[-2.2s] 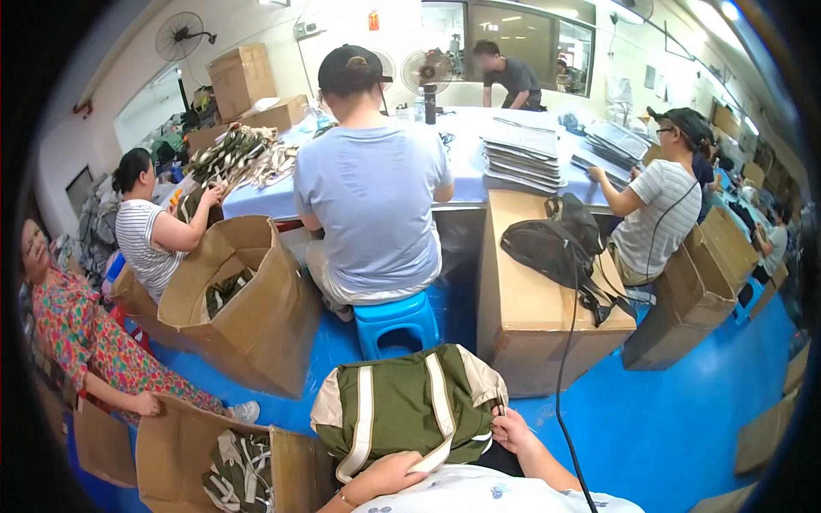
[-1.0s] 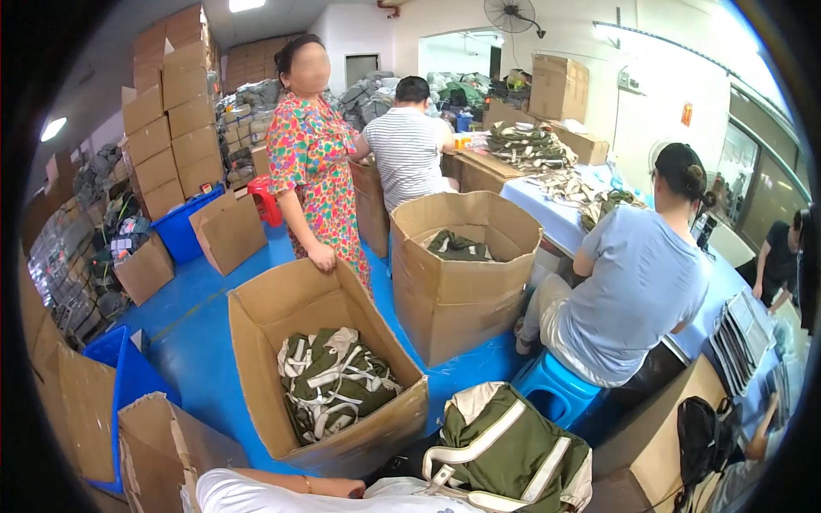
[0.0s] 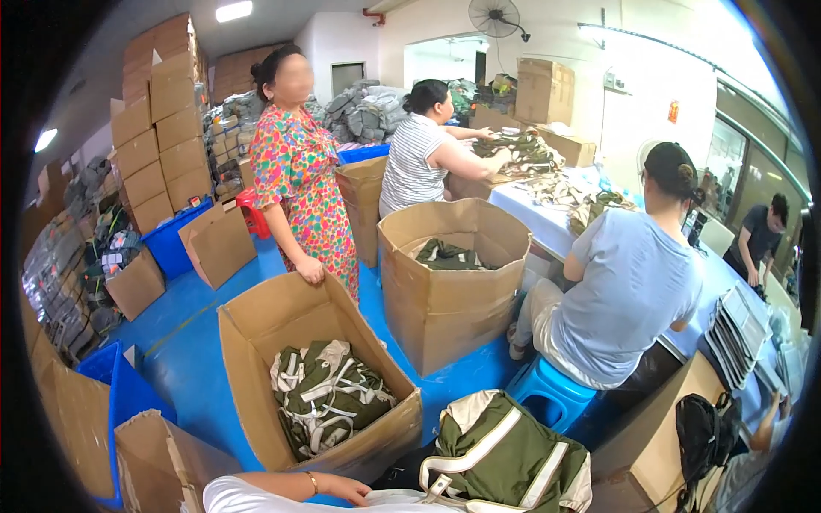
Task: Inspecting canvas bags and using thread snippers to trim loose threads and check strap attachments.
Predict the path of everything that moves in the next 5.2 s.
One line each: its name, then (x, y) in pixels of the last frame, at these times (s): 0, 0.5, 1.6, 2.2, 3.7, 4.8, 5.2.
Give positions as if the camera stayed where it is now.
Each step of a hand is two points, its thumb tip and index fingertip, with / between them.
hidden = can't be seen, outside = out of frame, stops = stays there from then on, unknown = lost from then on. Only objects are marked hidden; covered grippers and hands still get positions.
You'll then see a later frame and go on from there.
olive green canvas bag with cream straps: (511, 459) (511, 459) (516, 458) (515, 461) (512, 463) (543, 472) (541, 475)
thread snippers: hidden hidden hidden (607, 507) outside outside (586, 509)
left hand: (368, 508)/(369, 508) (374, 464)/(368, 473) outside/(531, 510) outside/(528, 506) outside/(526, 506) (552, 462)/(555, 459) (540, 479)/(552, 472)
right hand: outside outside outside (598, 504)/(593, 503) outside (577, 512)/outside (578, 502)/(589, 500)

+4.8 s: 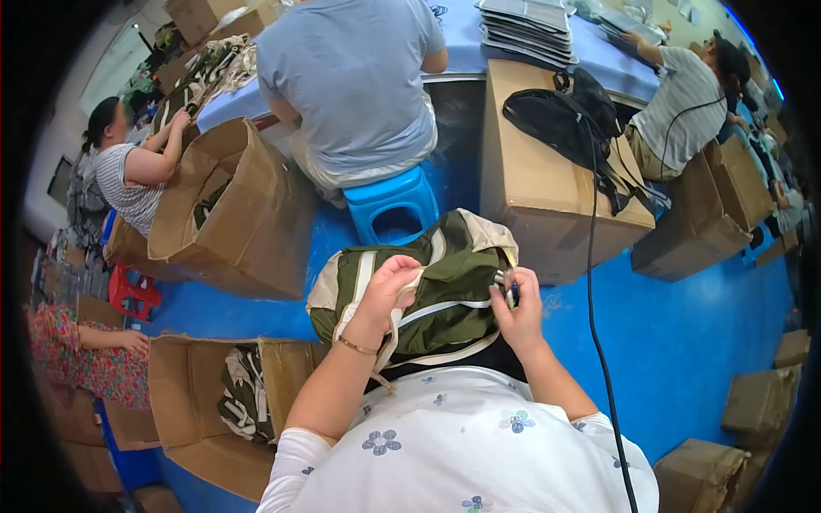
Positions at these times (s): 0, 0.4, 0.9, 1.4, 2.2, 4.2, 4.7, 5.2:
thread snippers: (513, 290) (504, 275) hidden hidden (509, 291) (504, 298) (500, 302) (495, 297)
left hand: (415, 272)/(414, 266) (418, 299)/(423, 281) outside unknown
right hand: (496, 288)/(510, 281) (488, 278)/(497, 266) (494, 288)/(501, 282) (510, 292)/(516, 284) (495, 297)/(502, 290) (493, 304)/(498, 297) (487, 309)/(492, 300) (484, 305)/(489, 296)

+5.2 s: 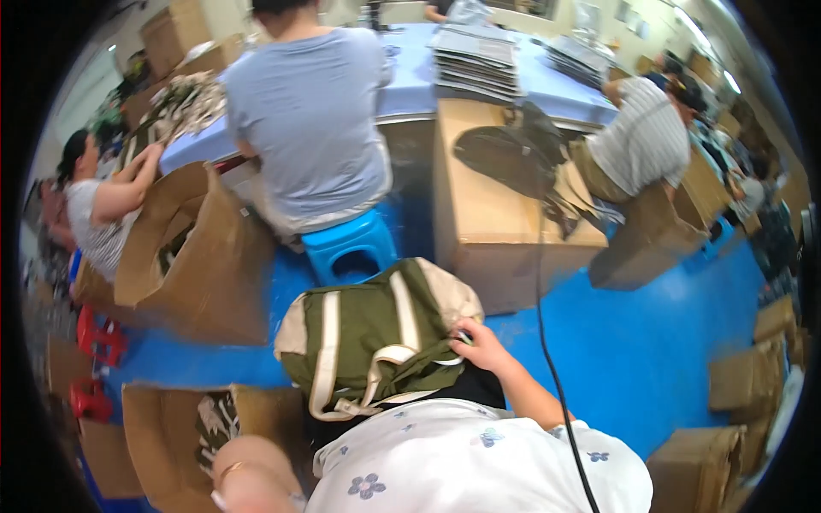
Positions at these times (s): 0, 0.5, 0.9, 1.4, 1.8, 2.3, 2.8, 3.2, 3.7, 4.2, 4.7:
olive green canvas bag with cream straps: (375, 335) (373, 339) (378, 336) (376, 342) (381, 344) (380, 343) (394, 346) (400, 340) (412, 334) stops
thread snippers: (463, 336) (482, 330) (488, 329) (477, 333) (478, 320) (491, 312) (513, 299) (508, 274) (522, 282) (516, 326) (483, 324)
right hand: (453, 345)/(457, 336) (470, 339)/(476, 331) (473, 340)/(478, 329) (464, 348)/(472, 337) (463, 332)/(471, 326) (474, 328)/(480, 320) (494, 310)/(502, 309) (488, 280)/(494, 279) (504, 288)/(508, 288) (507, 328)/(510, 325) (493, 335)/(490, 319)

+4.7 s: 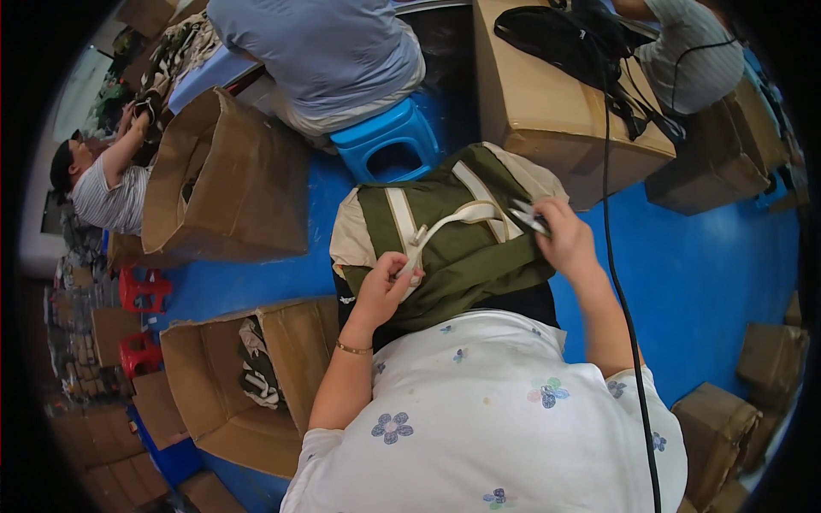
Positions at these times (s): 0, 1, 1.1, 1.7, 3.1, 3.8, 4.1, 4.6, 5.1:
thread snippers: (531, 219) (476, 255) (474, 254) (483, 267) (478, 280) (477, 281) (499, 261) (510, 301) (513, 295)
left hand: (412, 275)/(414, 267) (444, 280)/(442, 279) (445, 281)/(443, 280) (454, 279)/(451, 279) (458, 279)/(455, 280) (459, 279)/(455, 279) (465, 296)/(460, 286) (419, 324)/(418, 309) (434, 326)/(445, 316)
right hand: (543, 233)/(539, 214) (461, 268)/(462, 257) (460, 268)/(461, 257) (487, 282)/(489, 260) (490, 294)/(485, 270) (491, 294)/(487, 273) (488, 276)/(494, 251) (503, 327)/(503, 303) (504, 318)/(509, 301)

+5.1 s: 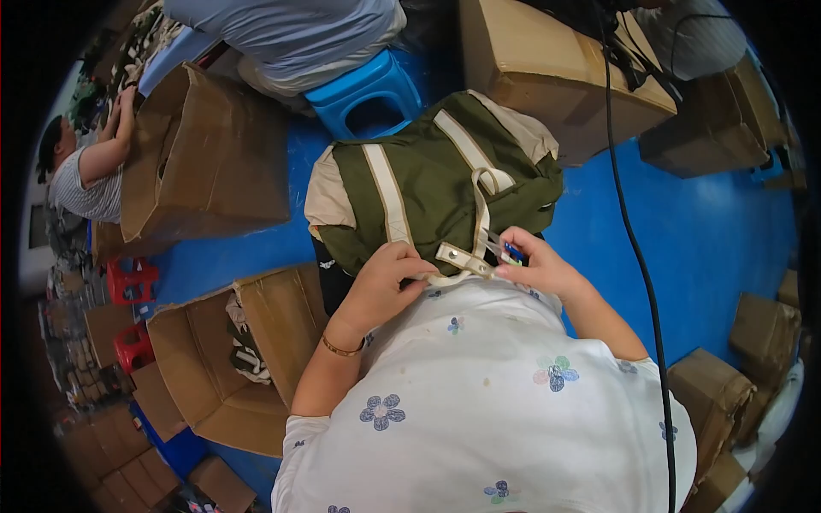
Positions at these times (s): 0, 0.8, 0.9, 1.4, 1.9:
thread snippers: (507, 250) (493, 210) (485, 208) (454, 248) (460, 250)
left hand: (421, 286)/(432, 274) (423, 262)/(425, 249) (417, 252)/(419, 243) (429, 251)/(429, 241) (427, 251)/(430, 242)
right hand: (497, 275)/(502, 256) (467, 234)/(481, 216) (470, 231)/(482, 214) (457, 266)/(460, 246) (462, 265)/(462, 246)

